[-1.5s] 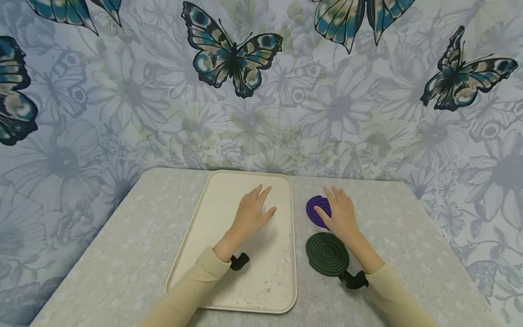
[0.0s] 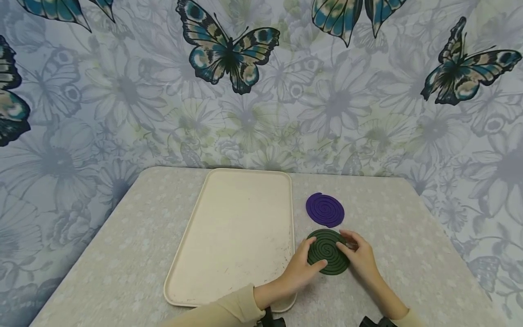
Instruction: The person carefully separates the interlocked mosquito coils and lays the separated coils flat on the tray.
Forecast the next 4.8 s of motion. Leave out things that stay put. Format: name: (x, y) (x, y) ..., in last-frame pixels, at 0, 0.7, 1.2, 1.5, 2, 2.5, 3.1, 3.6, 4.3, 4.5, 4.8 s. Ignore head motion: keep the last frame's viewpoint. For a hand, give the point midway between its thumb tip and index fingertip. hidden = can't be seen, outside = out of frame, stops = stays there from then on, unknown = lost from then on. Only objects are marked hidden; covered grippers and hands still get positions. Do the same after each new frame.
green mosquito coil: (328, 251) (323, 237) (303, 202) (289, 185) (286, 187) (293, 184) (284, 172) (281, 171) (278, 174) (273, 174) (265, 174)
green mosquito coil: (329, 252) (324, 237) (305, 202) (290, 185) (286, 187) (294, 184) (288, 171) (293, 171) (290, 174) stops
left hand: (313, 247) (297, 226) (280, 194) (269, 180) (272, 182) (286, 194) (279, 181) (276, 180) (270, 185) (263, 182) (251, 175)
right hand: (331, 236) (332, 227) (315, 193) (301, 178) (292, 181) (298, 172) (286, 174) (289, 174) (284, 182) (288, 181) (291, 181)

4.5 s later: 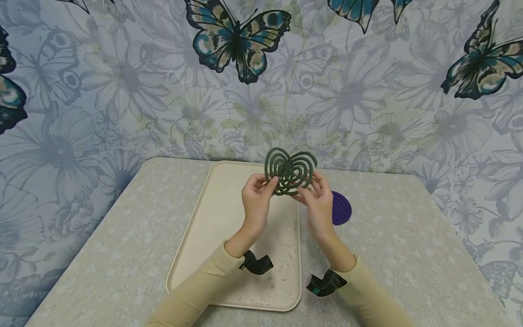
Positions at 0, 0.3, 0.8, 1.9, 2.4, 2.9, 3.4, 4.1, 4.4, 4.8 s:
green mosquito coil: (279, 170) (272, 170) (272, 167) (272, 166) (275, 168) (273, 166) (272, 165) (262, 160) (257, 158) (247, 167)
green mosquito coil: (297, 173) (296, 173) (297, 169) (305, 168) stops
left hand: (269, 178) (257, 171) (251, 166) (250, 160) (255, 165) (254, 161) (251, 158) (240, 154) (235, 154) (228, 164)
right hand: (295, 177) (299, 177) (301, 175) (313, 169) (307, 171) (314, 168) stops

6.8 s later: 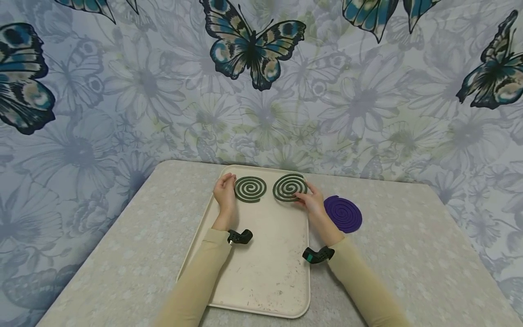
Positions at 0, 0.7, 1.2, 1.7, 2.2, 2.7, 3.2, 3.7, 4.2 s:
purple mosquito coil: (343, 213) (343, 213) (343, 213) (343, 213) (345, 214) (342, 216) (342, 210) (330, 197) (309, 184)
purple mosquito coil: (343, 213) (343, 213) (343, 213) (343, 213) (346, 214) (343, 217) (343, 210) (331, 197) (311, 184)
left hand: (226, 174) (229, 173) (247, 177) (288, 187) (316, 200) (315, 200) (311, 198) (302, 189) (282, 172)
right hand: (293, 186) (295, 187) (308, 190) (337, 194) (351, 200) (351, 204) (351, 200) (339, 189) (318, 177)

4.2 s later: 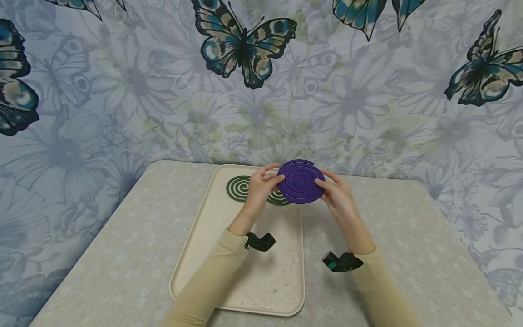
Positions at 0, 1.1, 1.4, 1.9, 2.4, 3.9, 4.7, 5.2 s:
purple mosquito coil: (300, 182) (298, 175) (299, 171) (302, 166) (301, 171) (294, 170) (289, 166) (281, 170)
purple mosquito coil: (302, 182) (299, 175) (301, 171) (302, 166) (302, 171) (305, 168) (306, 167) (310, 169)
left hand: (275, 171) (282, 177) (287, 175) (293, 178) (298, 181) (291, 183) (283, 180) (271, 172)
right hand: (310, 175) (309, 169) (302, 170) (301, 173) (300, 172) (305, 173) (310, 169) (318, 168)

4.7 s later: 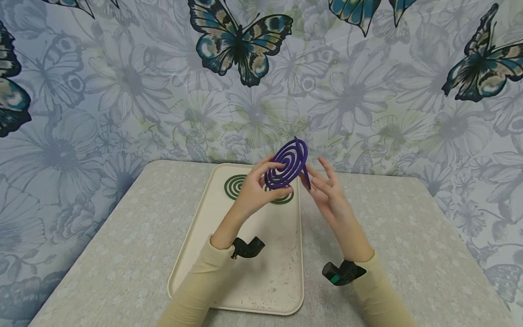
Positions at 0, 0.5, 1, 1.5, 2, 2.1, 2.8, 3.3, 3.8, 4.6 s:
purple mosquito coil: (286, 164) (278, 168) (276, 167) (276, 167) (280, 161) (280, 160) (277, 159) (270, 161) (269, 162) (256, 162)
purple mosquito coil: (303, 164) (308, 167) (312, 168) (314, 169) (316, 161) (317, 161) (312, 162) (311, 166) stops
left hand: (280, 178) (268, 170) (259, 166) (258, 166) (262, 167) (262, 166) (252, 158) (242, 155) (246, 157) (232, 155)
right hand: (308, 167) (316, 165) (323, 164) (326, 164) (324, 165) (322, 165) stops

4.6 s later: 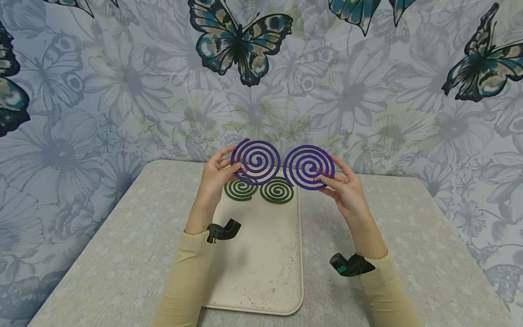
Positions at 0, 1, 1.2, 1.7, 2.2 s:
purple mosquito coil: (256, 162) (236, 187) (235, 195) (227, 214) (227, 223)
purple mosquito coil: (309, 167) (289, 188) (288, 193) (281, 206) (276, 220)
left hand: (231, 155) (216, 178) (216, 187) (210, 205) (207, 213)
right hand: (320, 167) (297, 186) (296, 190) (287, 202) (280, 214)

